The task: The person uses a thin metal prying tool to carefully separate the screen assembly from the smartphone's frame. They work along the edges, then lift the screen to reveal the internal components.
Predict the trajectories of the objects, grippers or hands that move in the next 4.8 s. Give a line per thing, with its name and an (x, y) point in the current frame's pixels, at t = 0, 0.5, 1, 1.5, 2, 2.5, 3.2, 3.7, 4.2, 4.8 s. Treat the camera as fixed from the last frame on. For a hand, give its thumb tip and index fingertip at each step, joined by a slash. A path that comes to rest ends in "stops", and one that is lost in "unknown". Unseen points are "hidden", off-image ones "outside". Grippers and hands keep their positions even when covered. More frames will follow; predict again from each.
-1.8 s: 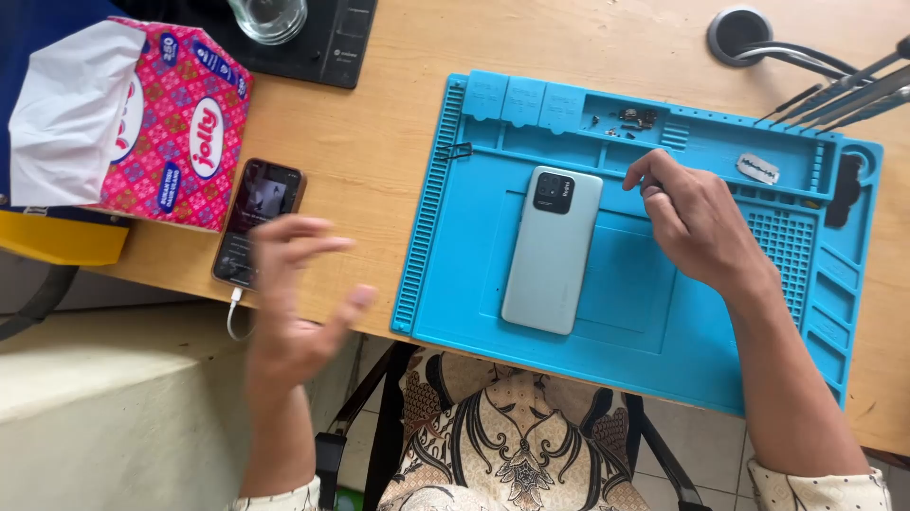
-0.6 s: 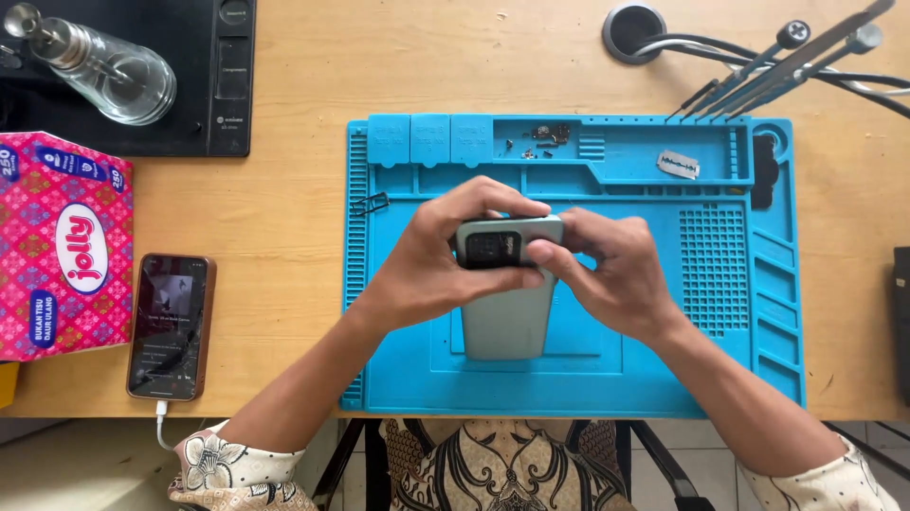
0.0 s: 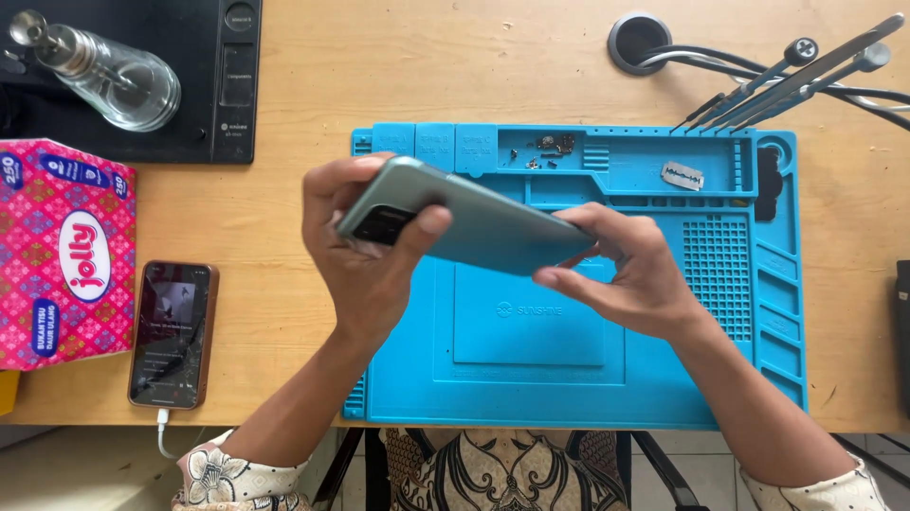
light green smartphone with black screen: (472, 224) (540, 239) (539, 247) (474, 192) (473, 195) (462, 197) (456, 187) (463, 181) (482, 183) (510, 188)
left hand: (438, 216)/(375, 171) (465, 282)/(453, 273) (370, 350)/(467, 286) (511, 247)/(463, 187) (537, 270)/(454, 189) (530, 257)/(437, 200) (529, 238)/(447, 193) (528, 228)/(452, 192) (536, 239)/(464, 197) (557, 262)/(481, 204)
right hand: (543, 280)/(538, 226) (615, 232)/(633, 214) (642, 236)/(640, 226) (552, 276)/(533, 243) (534, 296)/(525, 276) (531, 283)/(530, 273) (533, 269)/(528, 252) (536, 265)/(525, 248) (532, 256)/(524, 252) (547, 237)/(543, 229)

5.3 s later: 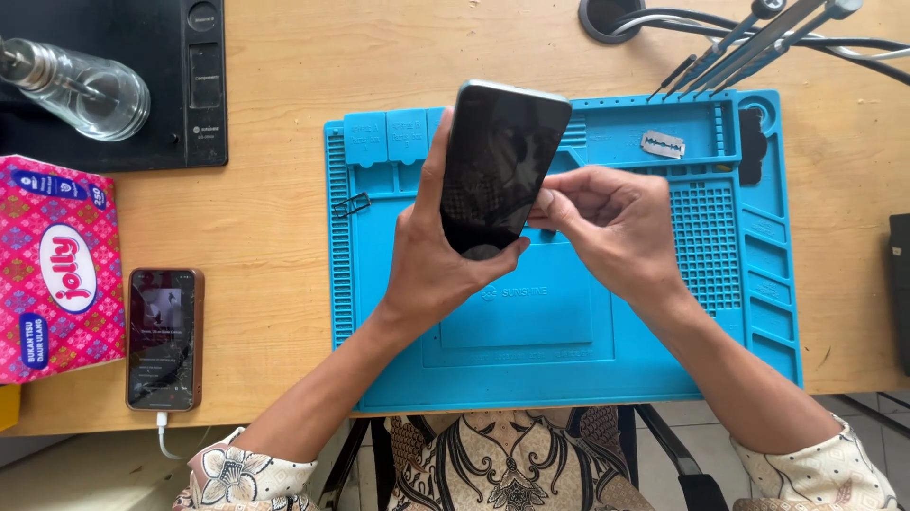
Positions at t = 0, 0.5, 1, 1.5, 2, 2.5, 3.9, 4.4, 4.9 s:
light green smartphone with black screen: (496, 172) (516, 185) (515, 188) (500, 200) (419, 146) (425, 160) (426, 198) (412, 186) (404, 183)
left hand: (522, 242)/(443, 116) (536, 259)/(479, 134) (531, 264)/(485, 139) (528, 269)/(483, 131) (427, 190)/(363, 99) (428, 177)/(323, 103) (491, 218)/(386, 169) (459, 201)/(343, 163) (440, 190)/(329, 159)
right hand: (535, 196)/(533, 189) (579, 158)/(573, 151) (586, 152)/(581, 147) (608, 131)/(575, 128) (498, 261)/(487, 214) (525, 222)/(505, 191) (509, 234)/(510, 227) (519, 229)/(515, 224) (517, 224)/(513, 221)

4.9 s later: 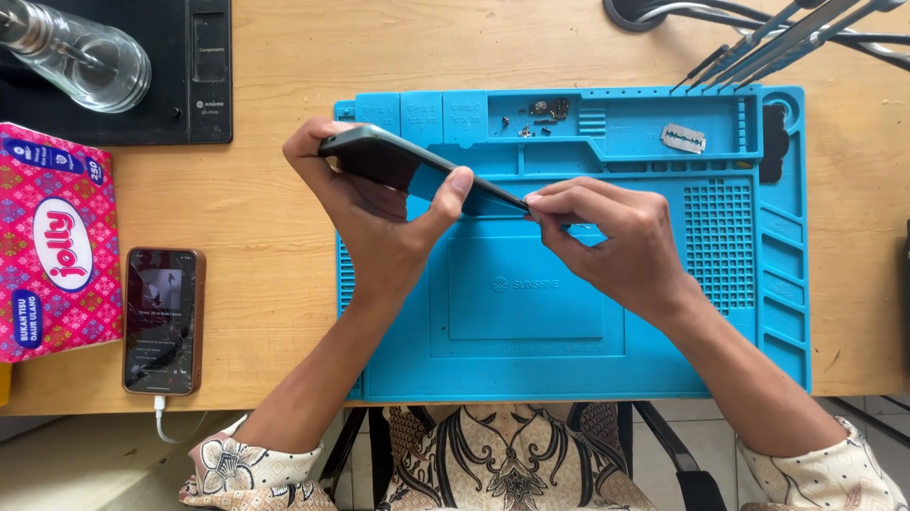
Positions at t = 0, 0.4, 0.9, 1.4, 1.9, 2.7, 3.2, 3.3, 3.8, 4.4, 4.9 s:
light green smartphone with black screen: (424, 168) (424, 168) (417, 167) (412, 160) (410, 162) (442, 187) (498, 212) (496, 270) (476, 238) (464, 199) (483, 212)
left hand: (464, 176)/(351, 138) (464, 176)/(351, 138) (448, 165)/(338, 129) (433, 153)/(327, 120) (419, 148)/(320, 124) (450, 177)/(363, 139) (305, 120)/(406, 188) (453, 192)/(491, 209) (499, 246)/(464, 97) (487, 220)/(427, 83) (476, 216)/(411, 108)
right hand: (536, 214)/(533, 211) (538, 217)/(532, 214) (533, 213)/(530, 211) (531, 207)/(525, 208) (527, 206)/(524, 207) (526, 236)/(515, 180) (595, 204)/(579, 180) (587, 237)/(563, 216) (664, 118)/(656, 115) (804, 93)/(818, 98) (566, 208)/(564, 178)

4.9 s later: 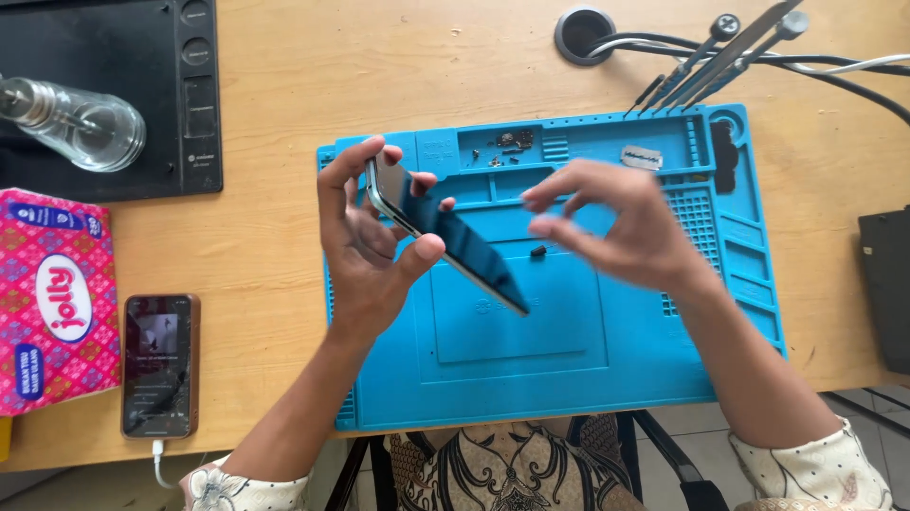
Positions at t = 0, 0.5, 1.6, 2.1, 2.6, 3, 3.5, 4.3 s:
light green smartphone with black screen: (448, 238) (474, 237) (485, 247) (481, 245) (489, 251) (484, 251) (467, 251) (456, 267)
left hand: (441, 242)/(376, 150) (240, 220)/(384, 207) (538, 288)/(445, 152) (533, 280)/(442, 154) (529, 285)/(462, 162) (524, 287)/(464, 162) (493, 292)/(463, 161) (474, 306)/(480, 185)
right hand: (530, 229)/(526, 201) (535, 245)/(518, 226) (530, 239)/(514, 182) (527, 235)/(513, 212) (536, 215)/(521, 185) (539, 213)/(523, 198) (528, 216)/(511, 212) (524, 242)/(506, 254)

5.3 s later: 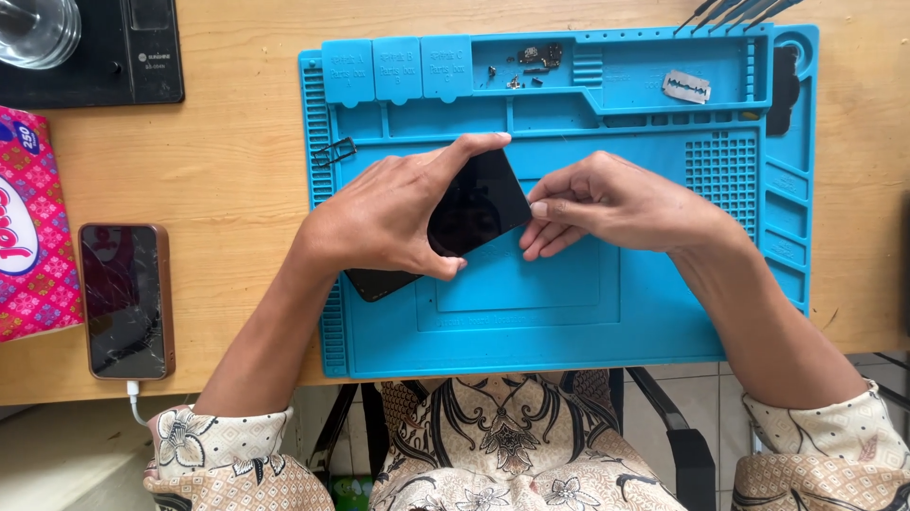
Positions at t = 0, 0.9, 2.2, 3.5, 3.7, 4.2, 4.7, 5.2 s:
light green smartphone with black screen: (444, 223) (448, 229) (470, 251) (532, 242) (519, 235) (512, 181) (529, 227) (533, 223)
left hand: (457, 268)/(507, 143) (455, 269)/(513, 155) (457, 280)/(517, 171) (535, 291)/(531, 161) (539, 286)/(485, 172) (535, 239)/(486, 140) (552, 299)/(571, 195) (245, 157)/(405, 24)
right hand: (528, 210)/(520, 238) (525, 210)/(537, 247) (546, 202)/(539, 242) (619, 94)/(617, 75) (591, 135)/(586, 116) (617, 162)/(592, 137) (590, 171)/(600, 116) (556, 225)/(548, 120)

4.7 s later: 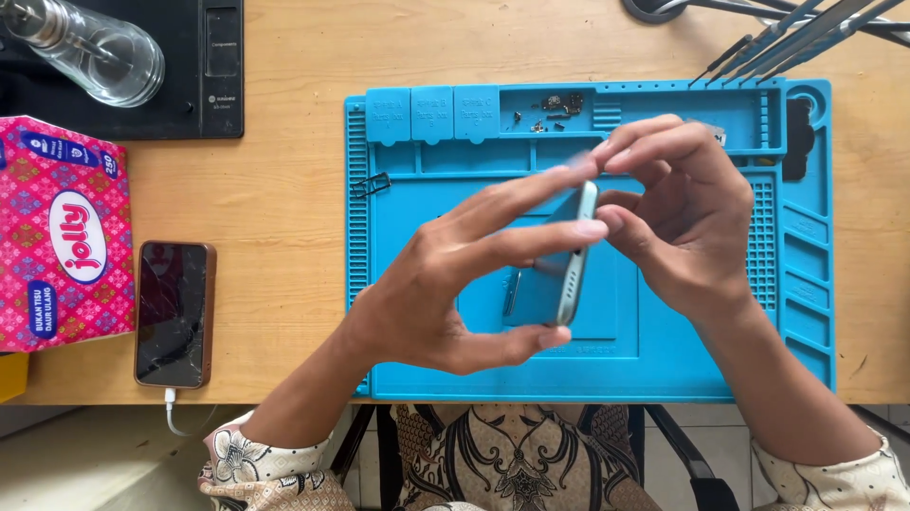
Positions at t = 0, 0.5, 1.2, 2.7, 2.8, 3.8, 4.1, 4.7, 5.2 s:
light green smartphone with black screen: (552, 263) (554, 259) (401, 161) (382, 180) (384, 179) (390, 163) (404, 163) (442, 166) (455, 169)
left hand: (572, 331)/(590, 236) (308, 193)/(447, 84) (327, 168)/(420, 100) (284, 236)/(398, 119) (284, 233)/(398, 117) (292, 188)/(425, 107) (308, 160)/(450, 105) (367, 126)/(492, 126) (393, 129)/(507, 143)
right hand: (609, 214)/(618, 165) (576, 262)/(570, 167) (529, 266)/(520, 257) (511, 227)/(501, 225) (512, 226)/(502, 222) (521, 228)/(503, 218) (522, 235)/(507, 227) (508, 250)/(494, 250) (510, 251)/(498, 258)

